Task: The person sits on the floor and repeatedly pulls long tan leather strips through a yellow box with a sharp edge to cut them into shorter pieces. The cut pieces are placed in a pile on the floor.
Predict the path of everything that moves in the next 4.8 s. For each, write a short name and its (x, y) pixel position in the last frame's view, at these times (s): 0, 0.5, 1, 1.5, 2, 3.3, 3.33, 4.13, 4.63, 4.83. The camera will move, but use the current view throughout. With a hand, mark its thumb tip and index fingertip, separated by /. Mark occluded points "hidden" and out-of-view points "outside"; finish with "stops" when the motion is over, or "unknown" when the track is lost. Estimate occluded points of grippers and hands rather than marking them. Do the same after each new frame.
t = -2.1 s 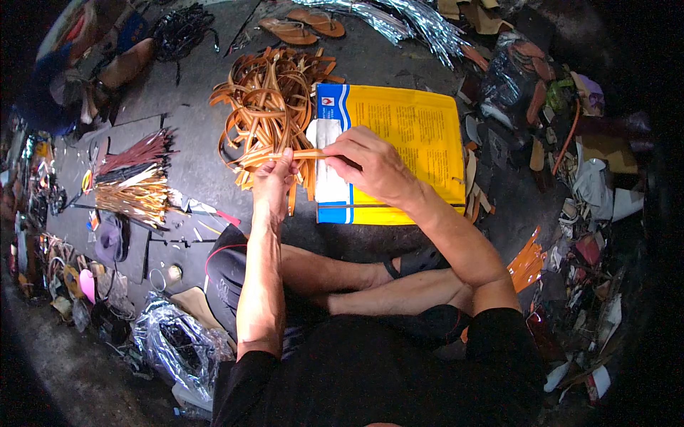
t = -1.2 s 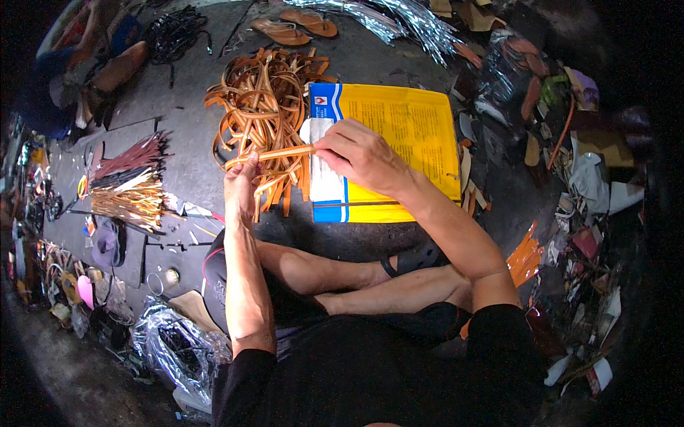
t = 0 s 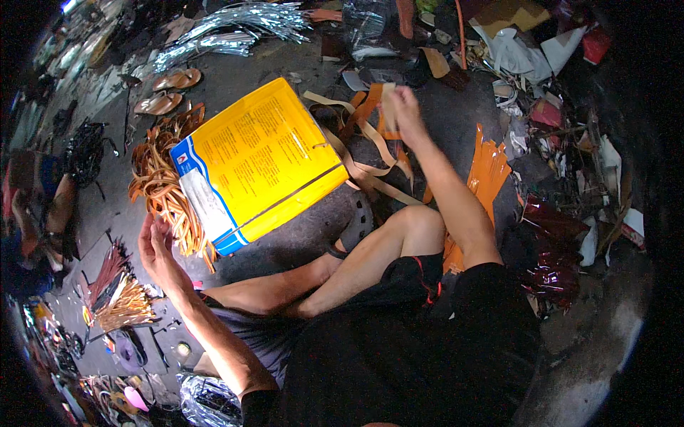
tan leather strip: (383, 105) (298, 137) (278, 223) (264, 180) (244, 178) (271, 168) (272, 169) (277, 163) (220, 192) (221, 192)
left hand: (154, 227)/(151, 216) (307, 173)/(309, 168) (297, 244)/(302, 220) (195, 242)/(203, 242) (191, 209)/(194, 210) (196, 209)/(201, 207) (197, 209)/(202, 207) (190, 216)/(196, 217) (188, 208)/(197, 207) (192, 210)/(196, 210)
right hand: (390, 91)/(389, 93) (352, 123)/(351, 118) (300, 239)/(261, 186) (365, 118)/(366, 119) (251, 161)/(247, 152) (207, 207)/(206, 200) (207, 207)/(206, 200) (212, 201)/(203, 197) (206, 205)/(202, 198) (208, 205)/(204, 198)

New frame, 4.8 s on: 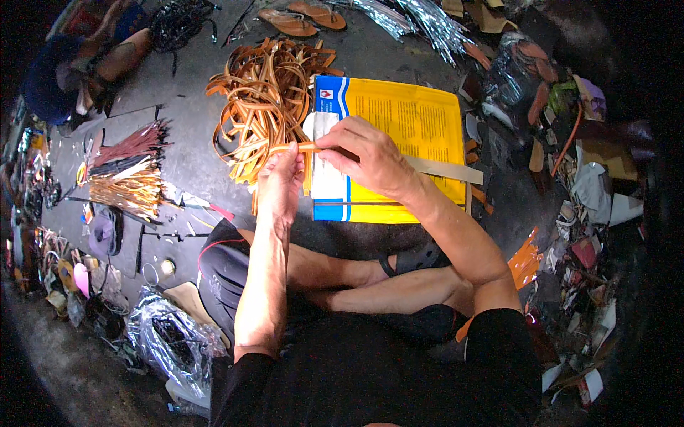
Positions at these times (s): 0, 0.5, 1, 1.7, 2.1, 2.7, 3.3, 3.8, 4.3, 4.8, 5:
tan leather strip: (342, 153) (294, 146) (287, 149) (261, 151) (250, 157) (224, 106) hidden hidden hidden hidden hidden
tan leather strip: hidden hidden hidden hidden hidden hidden (465, 148) (463, 186) (420, 165) (430, 169) (425, 171)
left hand: (291, 146)/(294, 149) (248, 150)/(253, 155) (288, 146)/(293, 152) (256, 151)/(260, 154) (250, 154)/(252, 157) (206, 92)/(217, 77) (252, 150)/(253, 137) (433, 163)/(432, 158) (314, 145)/(314, 144) (309, 146)/(305, 149) (309, 147)/(310, 149)
right hand: (327, 157)/(329, 149) (327, 155)/(330, 147) (330, 155)/(332, 148) (331, 152)/(334, 146) (332, 150)/(332, 144) (460, 153)/(462, 147) (469, 154)/(466, 159) (479, 193)/(467, 186) (504, 184)/(504, 180) (335, 146)/(332, 135) (335, 148)/(331, 138)

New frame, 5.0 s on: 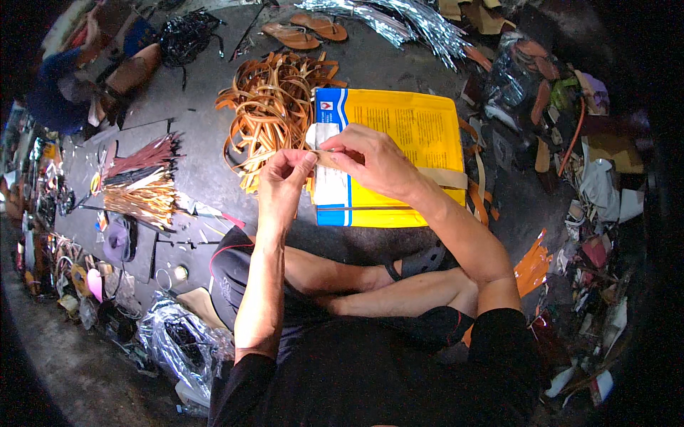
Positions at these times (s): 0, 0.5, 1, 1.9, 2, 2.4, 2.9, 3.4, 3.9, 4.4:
tan leather strip: (422, 175) (410, 173) (411, 174) (418, 183) (415, 181) (345, 163) (313, 155) (284, 152) (271, 155) (254, 156)
left hand: (312, 157)/(312, 159) (304, 150)/(311, 158) (305, 153)/(309, 157) (267, 153)/(292, 155) (298, 153)/(305, 156) (289, 153)/(290, 156) (280, 148)/(297, 153) (269, 151)/(274, 157) (290, 154)/(294, 159) (276, 154)/(278, 158)

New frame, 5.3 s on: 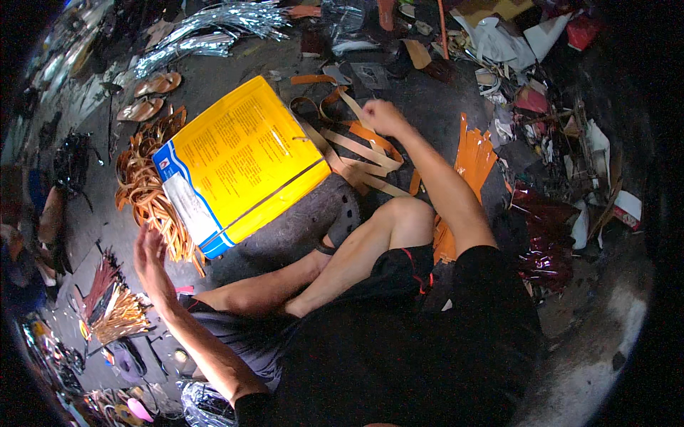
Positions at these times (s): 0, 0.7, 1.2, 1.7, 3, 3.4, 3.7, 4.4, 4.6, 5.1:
tan leather strip: (360, 114) (353, 113) (382, 108) (312, 157) (261, 162) (255, 166) (253, 168) (260, 164) (260, 162) (254, 167)
left hand: (145, 238)/(144, 227) (158, 243)/(157, 229) (201, 208)/(200, 190) (261, 246)/(269, 243) (177, 208)/(180, 210) (176, 205)/(182, 208) (178, 211)/(184, 211) (176, 214)/(182, 213) (174, 220)/(179, 218) (175, 212)/(182, 216)
right hand: (361, 113)/(366, 111) (361, 133)/(363, 126) (422, 68)/(414, 55) (405, 40)/(398, 30) (189, 196)/(180, 195) (194, 207)/(187, 203) stops

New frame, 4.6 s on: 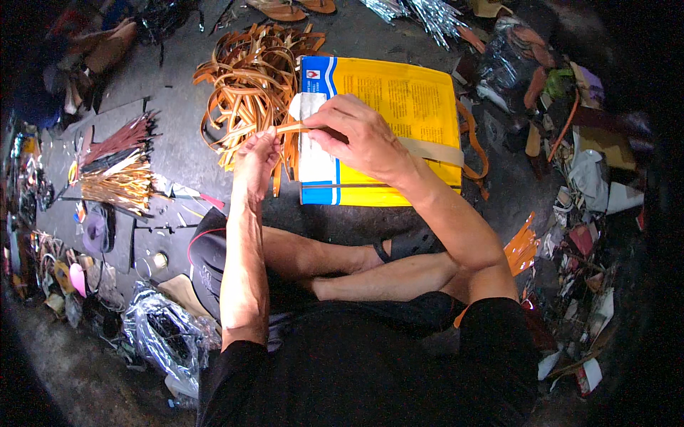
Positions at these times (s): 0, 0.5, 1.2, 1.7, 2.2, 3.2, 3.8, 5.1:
tan leather strip: (406, 146) (405, 149) (328, 134) (287, 127) (270, 127) (255, 133) (247, 136) hidden
left hand: (267, 130)/(273, 132) (282, 125)/(287, 134) (281, 121)/(290, 130) (259, 125)/(266, 131) (278, 126)/(281, 133) (285, 128)/(294, 130) (277, 129)/(284, 131) (225, 110)/(226, 101)
right hand: (317, 136)/(316, 128) (315, 137)/(316, 128) (314, 137)/(315, 128) (315, 134)/(314, 126) (316, 135)/(319, 128) (322, 139)/(322, 130) (319, 142)/(322, 134) (498, 148)/(498, 148)

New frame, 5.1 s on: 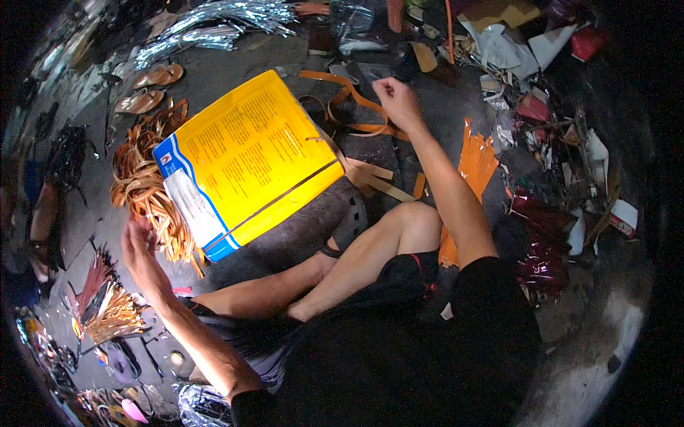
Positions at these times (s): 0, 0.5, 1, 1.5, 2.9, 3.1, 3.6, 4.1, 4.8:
tan leather strip: (358, 98) (346, 86) (277, 195) (260, 167) (254, 166) (254, 167) (259, 162) (256, 165) (253, 167)
left hand: (130, 226)/(131, 216) (178, 211)/(171, 195) (223, 253)/(222, 257) (186, 214)/(180, 213) (181, 209)/(185, 207) (180, 211)/(186, 209) (177, 213)/(181, 212) (177, 209)/(186, 212) (184, 199)/(193, 204)
right hand: (372, 87)/(375, 88) (357, 81)/(366, 72) (334, 142)/(335, 137) (322, 99)/(325, 91) (194, 205)/(184, 198) (193, 208)/(185, 201) (194, 206)/(188, 199) stops

